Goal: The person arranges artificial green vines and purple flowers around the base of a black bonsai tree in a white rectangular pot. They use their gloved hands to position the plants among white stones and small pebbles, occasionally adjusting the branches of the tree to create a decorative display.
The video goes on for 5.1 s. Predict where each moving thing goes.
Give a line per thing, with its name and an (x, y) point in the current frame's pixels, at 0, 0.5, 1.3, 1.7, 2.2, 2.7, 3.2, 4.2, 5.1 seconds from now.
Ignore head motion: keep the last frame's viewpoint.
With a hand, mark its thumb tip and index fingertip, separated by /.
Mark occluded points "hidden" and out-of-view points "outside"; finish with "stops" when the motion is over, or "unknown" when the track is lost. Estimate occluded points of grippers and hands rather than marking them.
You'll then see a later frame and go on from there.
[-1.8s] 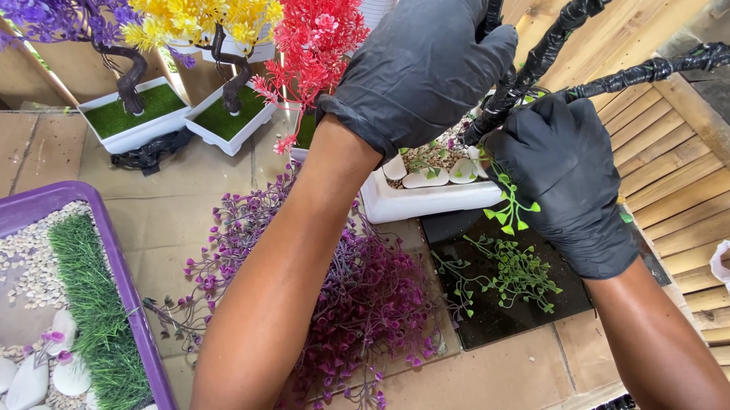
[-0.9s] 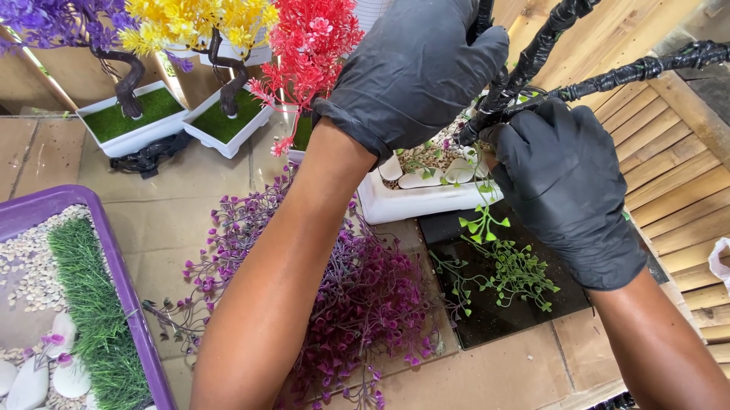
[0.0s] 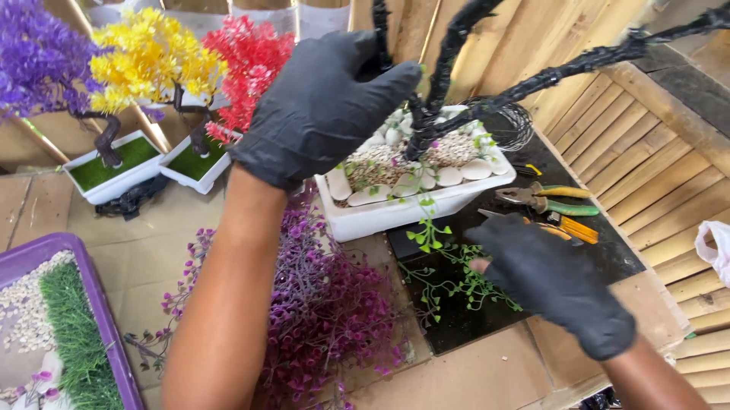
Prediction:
dark green vine sprig: (427, 292) (427, 292) (427, 292) (418, 286) (433, 274) (514, 210) (536, 173) (463, 126) (469, 134)
small green vine sprig: (459, 256) (476, 235) (440, 166) (433, 146) (441, 108) (472, 197) (482, 158) (425, 113) (433, 121)
left hand: (415, 68)/(405, 62) (428, 132)/(359, 159) (426, 152)/(411, 173) (424, 143)/(429, 147) (417, 116)/(415, 130) (491, 205)/(492, 205) (505, 164)/(474, 185) (413, 103)/(388, 135) (422, 117)/(418, 128)
right hand: (472, 271)/(464, 236) (506, 239)/(504, 227) (506, 242)/(504, 227) (424, 302)/(437, 276) (454, 280)/(440, 261) (507, 207)/(520, 186) (500, 170)/(513, 161) (449, 156)/(488, 143) (451, 159)/(472, 121)

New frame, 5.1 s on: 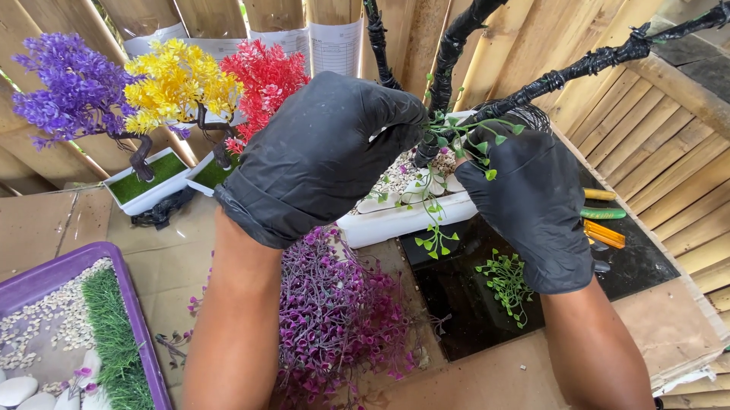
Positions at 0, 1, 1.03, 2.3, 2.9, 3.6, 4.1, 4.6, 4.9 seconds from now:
dark green vine sprig: (474, 140) (476, 143) (474, 142) (479, 156) (477, 155) (479, 152) (479, 151) (469, 145) (488, 143)
small green vine sprig: (440, 129) (448, 132) (448, 131) (455, 144) (453, 143) (454, 143) (455, 140) (449, 135) (460, 133)
left hand: (420, 127)/(418, 138) (406, 130)/(404, 157) (407, 130)/(405, 157) (427, 135)/(419, 153) (427, 132)/(408, 154) (428, 130)/(409, 151) (434, 136)/(418, 154) (419, 129)/(404, 153) (445, 127)/(404, 151)
right hand: (460, 165)/(480, 128) (453, 151)/(464, 147) (453, 150)/(464, 146) (467, 170)/(467, 161) (460, 156)/(461, 164) (451, 145)/(467, 156) (441, 152)/(464, 140) (462, 215)/(486, 131) (518, 212)/(540, 151)

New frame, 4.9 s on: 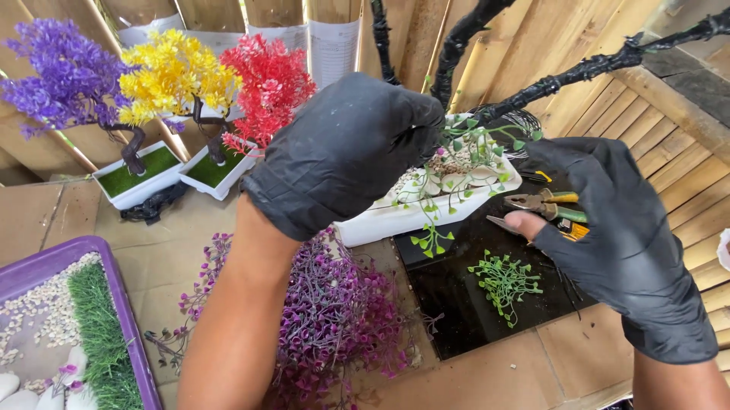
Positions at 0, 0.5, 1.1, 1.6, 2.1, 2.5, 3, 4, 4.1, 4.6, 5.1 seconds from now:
dark green vine sprig: (488, 141) (546, 158) (551, 148) (549, 142) (485, 133) (458, 138) (447, 141) (455, 148) (453, 148) (409, 151) (417, 150)
left hand: (444, 126)/(403, 149) (479, 154)/(448, 171) (494, 140)/(480, 157) (481, 134)/(450, 154) (418, 133)/(403, 138) (408, 137)/(390, 147) (416, 139)/(385, 152) (410, 137)/(419, 105) (413, 135)/(423, 108) (436, 131)/(433, 112) (426, 133)/(421, 111)
right hand: (512, 211)/(534, 152) (489, 145)/(504, 152) (501, 144)/(527, 133) (511, 158)/(523, 170) (460, 147)/(483, 130) (433, 149)/(467, 156) (425, 147)/(463, 151) (468, 151)/(466, 152) (463, 144)/(465, 155) (420, 156)/(422, 154) (423, 164)/(429, 151)

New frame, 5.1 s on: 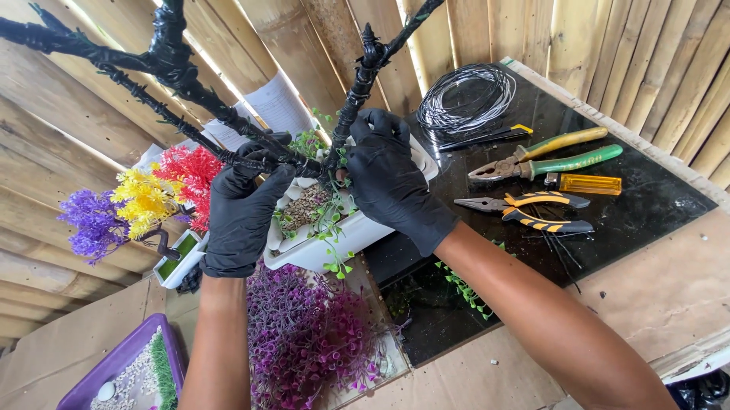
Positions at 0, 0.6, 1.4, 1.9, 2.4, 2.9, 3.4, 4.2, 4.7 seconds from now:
dark green vine sprig: (340, 171) (344, 168) (346, 166) (345, 163) (365, 153) hidden hidden hidden hidden
left hand: (304, 169)/(291, 153) (302, 167)/(289, 147) (300, 168)/(286, 145) (299, 166)/(288, 149) (290, 171)/(276, 148) (292, 183)/(281, 156) (288, 186)/(277, 163) (277, 187)/(271, 167) (277, 189)/(272, 170)
right hand: (353, 180)/(352, 167) (350, 180)/(351, 155) (343, 194)/(345, 150) (343, 174)/(351, 153) (353, 168)/(358, 139) (362, 186)/(343, 164) (351, 182)/(348, 154) (354, 192)/(349, 145) (347, 186)/(352, 151)

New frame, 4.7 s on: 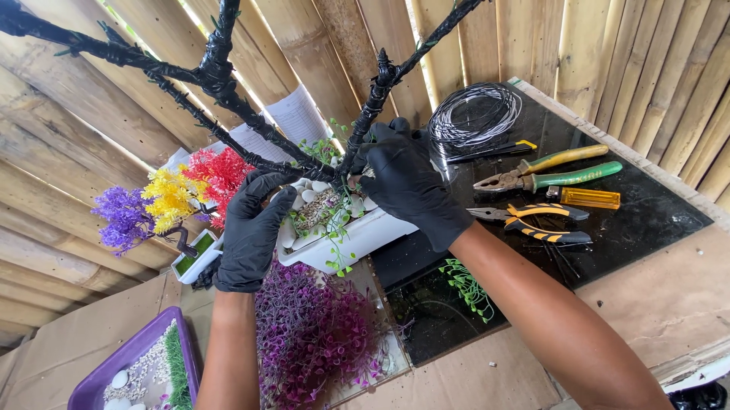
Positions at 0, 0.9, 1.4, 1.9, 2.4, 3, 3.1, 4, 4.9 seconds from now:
dark green vine sprig: hidden hidden (371, 164) (379, 150) (358, 173) (362, 168) (362, 168) (362, 175) (367, 170)
left hand: (293, 190)/(289, 173) (294, 191)/(295, 175) (293, 190)/(295, 174) (288, 191)/(288, 175) (288, 194)/(291, 179) (290, 195)/(292, 182) (291, 196)/(292, 181) (296, 197)/(299, 184) (299, 194)/(301, 181)
right hand: (356, 192)/(362, 159) (347, 183)/(359, 159) (355, 173)/(368, 131) (356, 162)/(366, 118) (346, 165)/(365, 152) (347, 182)/(358, 140) (346, 183)/(356, 144) (353, 186)/(353, 156) (344, 185)/(358, 153)

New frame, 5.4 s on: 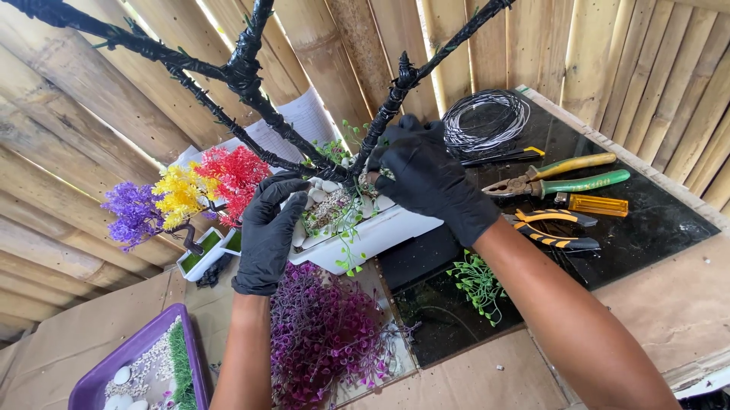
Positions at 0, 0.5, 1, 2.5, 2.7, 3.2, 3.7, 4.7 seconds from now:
dark green vine sprig: (381, 169) (396, 161) (396, 161) (396, 161) (396, 161) (396, 161) (396, 161) hidden
green vine sprig with round leaves: hidden hidden (473, 281) (456, 240) (453, 240) (464, 237) (479, 237) (408, 134)
bunch of green vine sprigs: (479, 285) (479, 285) (477, 294) (429, 296) (443, 324) stops
left hand: (305, 195)/(306, 183) (301, 196)/(303, 182) (281, 190)/(285, 183) (449, 295)/(424, 243) (456, 270)/(448, 250) (443, 273)/(443, 262) (448, 272)/(447, 275) (294, 193)/(283, 182)
right hand: (363, 189)/(377, 167) (410, 130)/(416, 103) (487, 304)/(476, 266) (460, 228)/(454, 214) (453, 232)/(451, 219) (449, 258)/(443, 239) (454, 246)/(471, 258) (381, 156)/(398, 122)

